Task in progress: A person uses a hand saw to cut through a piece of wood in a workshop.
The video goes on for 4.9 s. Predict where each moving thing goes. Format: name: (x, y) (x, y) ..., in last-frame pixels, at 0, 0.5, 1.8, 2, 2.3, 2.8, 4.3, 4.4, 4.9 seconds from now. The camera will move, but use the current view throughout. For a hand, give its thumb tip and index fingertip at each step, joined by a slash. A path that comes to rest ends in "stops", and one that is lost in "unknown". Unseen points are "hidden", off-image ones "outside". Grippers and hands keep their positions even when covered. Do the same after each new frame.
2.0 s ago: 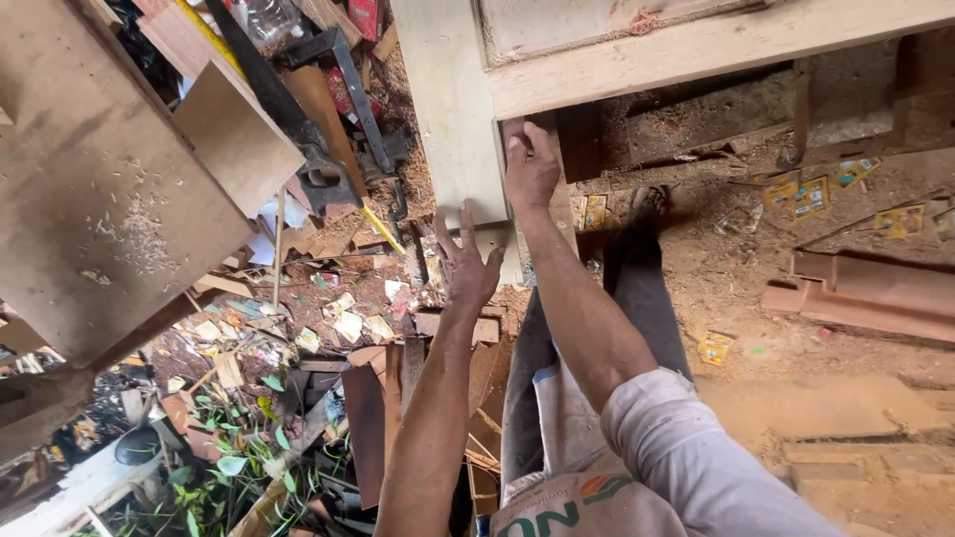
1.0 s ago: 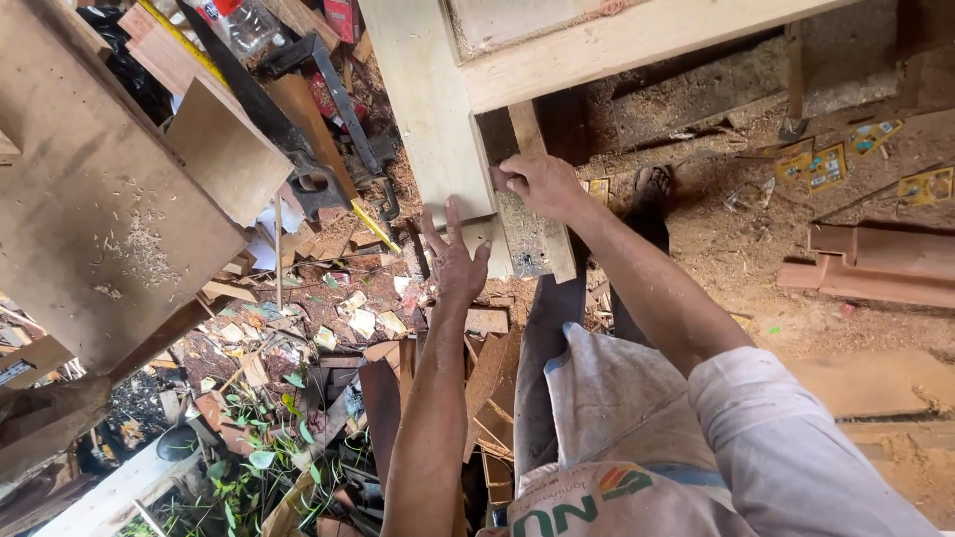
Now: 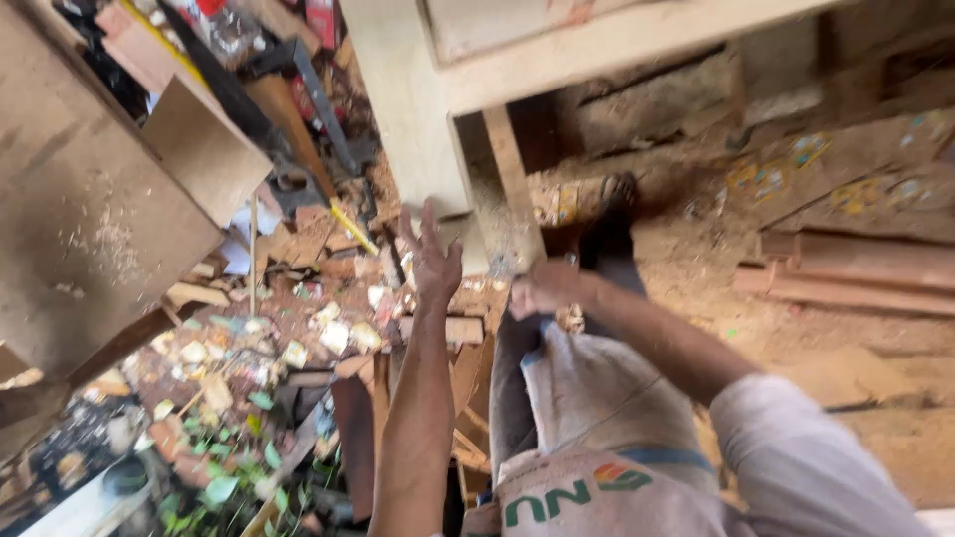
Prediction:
dark red folded sandpaper: (521, 298) (635, 288) outside outside stops
pale wooden panel door: (500, 42) (500, 42) (500, 42) (500, 42) (500, 42) (500, 42) outside outside outside
left hand: (461, 246)/(426, 206) (461, 250)/(454, 237) (595, 333)/(581, 338) (594, 319)/(581, 329) (596, 310)/(593, 316) (522, 282)/(509, 289) (470, 269)/(479, 266) stops
right hand: (516, 301)/(510, 304) (643, 294)/(638, 290) outside outside (831, 183)/(851, 183) (783, 72)/(800, 72) outside/(741, 10) stops

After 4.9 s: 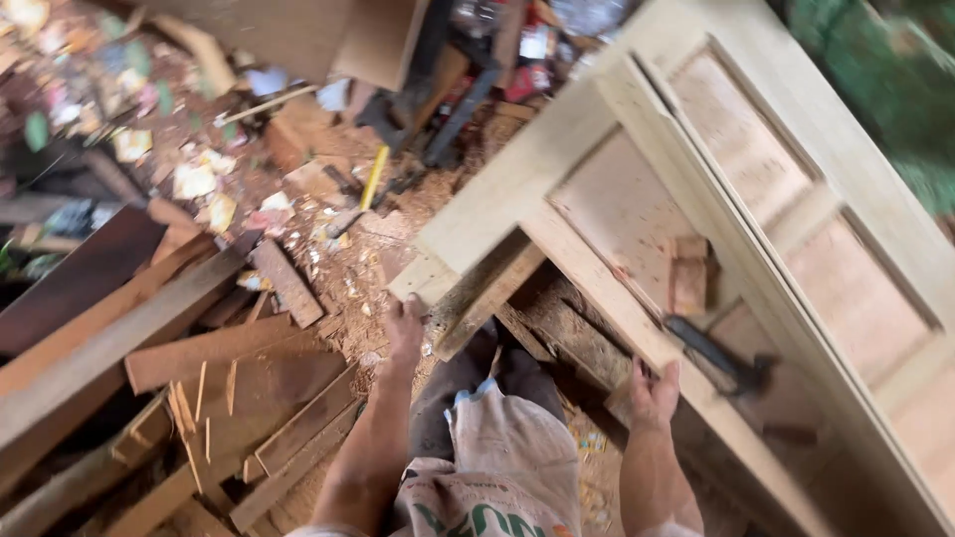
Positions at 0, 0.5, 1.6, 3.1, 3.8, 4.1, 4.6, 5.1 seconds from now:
hand saw with dark handle: (428, 52) (428, 52) (428, 52) (386, 102) (381, 169) (378, 197) (270, 239) (412, 307)
pale wooden panel door: (761, 298) (737, 263) (597, 180) (489, 196) stops
left hand: (409, 299)/(411, 301) (404, 303)/(419, 306) (422, 303)/(427, 306) (418, 324)/(408, 311) (461, 231)/(461, 223) (449, 267)/(446, 257) (434, 305)/(431, 296) (423, 314)/(425, 307)
right hand: (682, 358)/(665, 356) (661, 349)/(633, 359) (417, 226)/(430, 214) (371, 181)/(346, 156) (385, 253)/(361, 230) (381, 289)/(354, 274) (322, 400)/(272, 376) (406, 378)/(381, 354)

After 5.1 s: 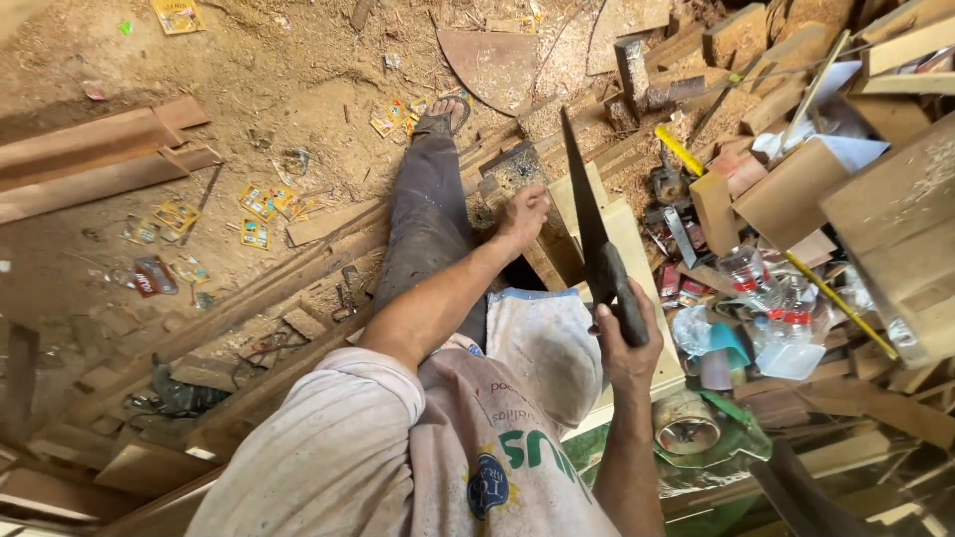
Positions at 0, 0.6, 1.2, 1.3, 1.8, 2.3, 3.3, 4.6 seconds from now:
hand saw with dark handle: (595, 239) (594, 264) (582, 272) (580, 266) (593, 266) (581, 255) (556, 193) (571, 252)
right hand: (601, 305)/(627, 277) (599, 326)/(621, 303) (590, 338)/(610, 311) (593, 337)/(614, 310) (607, 335)/(625, 310) (592, 320)/(608, 297) (561, 257)/(580, 237) (575, 311)/(596, 288)

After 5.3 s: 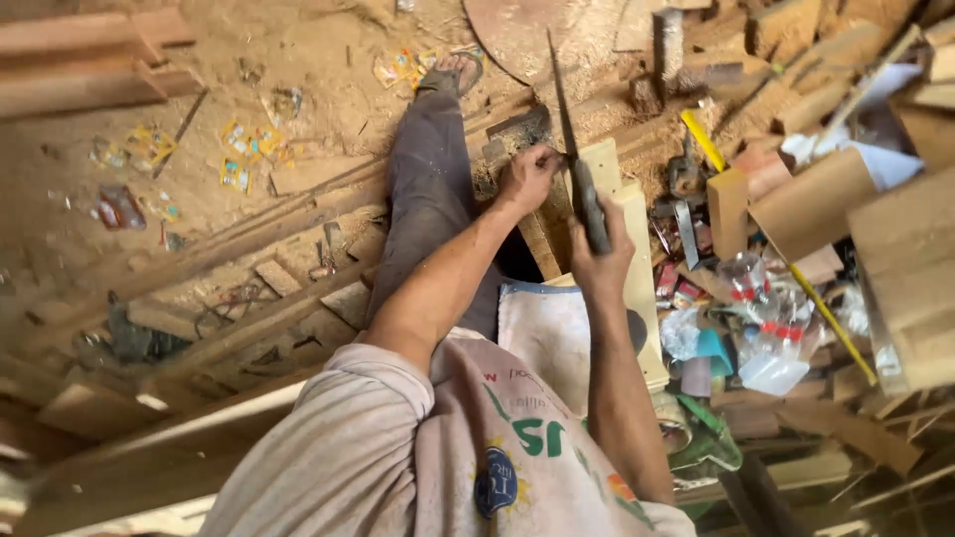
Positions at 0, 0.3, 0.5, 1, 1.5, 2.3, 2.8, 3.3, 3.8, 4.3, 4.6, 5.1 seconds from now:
hand saw with dark handle: (575, 152) (581, 229) (567, 152) (568, 156) (565, 163) (576, 220) (576, 235) (577, 241) (577, 253) (583, 259) (576, 202) (583, 267)
right hand: (568, 230)/(594, 209) (576, 302)/(603, 279) (563, 230)/(587, 208) (567, 224)/(588, 200) (565, 234)/(588, 212) (573, 288)/(597, 271) (572, 297)/(597, 279) (576, 302)/(603, 280) (575, 325)/(600, 300) (581, 323)/(609, 299) (572, 260)/(595, 235) (581, 329)/(608, 306)

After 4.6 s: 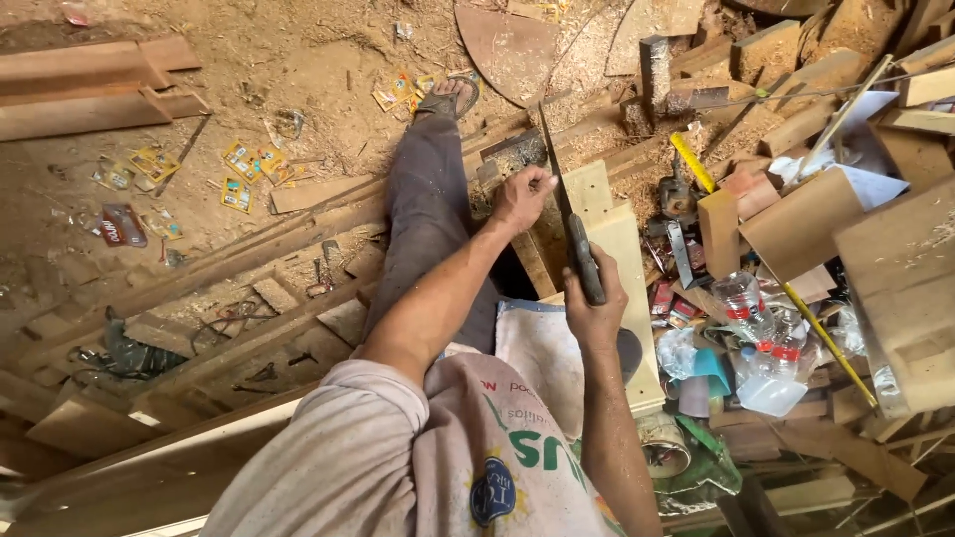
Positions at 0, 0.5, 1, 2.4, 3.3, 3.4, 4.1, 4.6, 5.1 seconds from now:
hand saw with dark handle: (567, 209) (574, 274) (574, 279) (569, 243) (567, 232) (568, 236) (642, 274) (627, 331) (596, 321)
small thin wood offcut: (552, 182) (552, 182) (552, 182) (552, 182) (552, 182) (549, 180) (517, 185) hidden hidden
left hand: (555, 182)/(549, 183) (555, 185)/(550, 181) (553, 183)/(548, 178) (554, 184)/(549, 180) (552, 187)/(548, 182) (553, 187)/(548, 182) (524, 164)/(519, 163) (499, 145)/(508, 141) (533, 201)/(543, 209)
right hand: (564, 266)/(586, 241) (572, 335)/(599, 311) (575, 345)/(601, 320) (569, 310)/(595, 286) (564, 296)/(586, 274) (570, 307)/(592, 284) (621, 350)/(656, 333) (606, 396)/(648, 385) (580, 372)/(624, 372)

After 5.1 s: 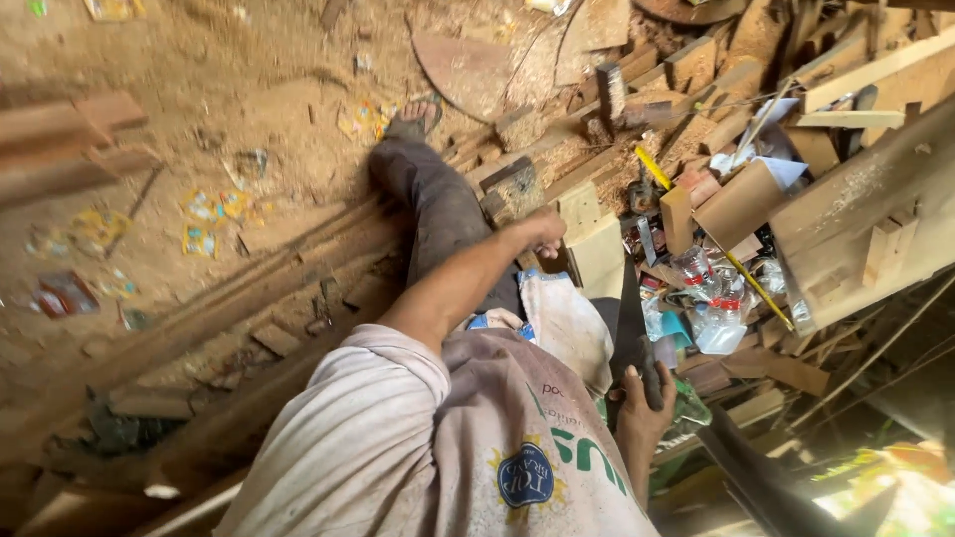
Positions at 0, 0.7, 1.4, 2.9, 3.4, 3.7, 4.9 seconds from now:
hand saw with dark handle: (631, 328) (620, 317) (621, 315) (620, 309) (647, 318) (653, 327) (513, 368)
small thin wood offcut: hidden (432, 203) (559, 218) (401, 167) (487, 165) (563, 173) (489, 359)
left hand: (555, 233)/(561, 237) (429, 184)/(430, 181) (568, 256)/(552, 223) (408, 164)/(397, 143) (486, 161)/(484, 142) (554, 173)/(560, 149) (479, 357)/(484, 343)
right hand: (631, 372)/(658, 365) (632, 336)/(658, 319) (631, 341)/(657, 329) (624, 338)/(652, 321) (661, 334)/(679, 335) (655, 362)/(665, 364) (479, 367)/(511, 368)

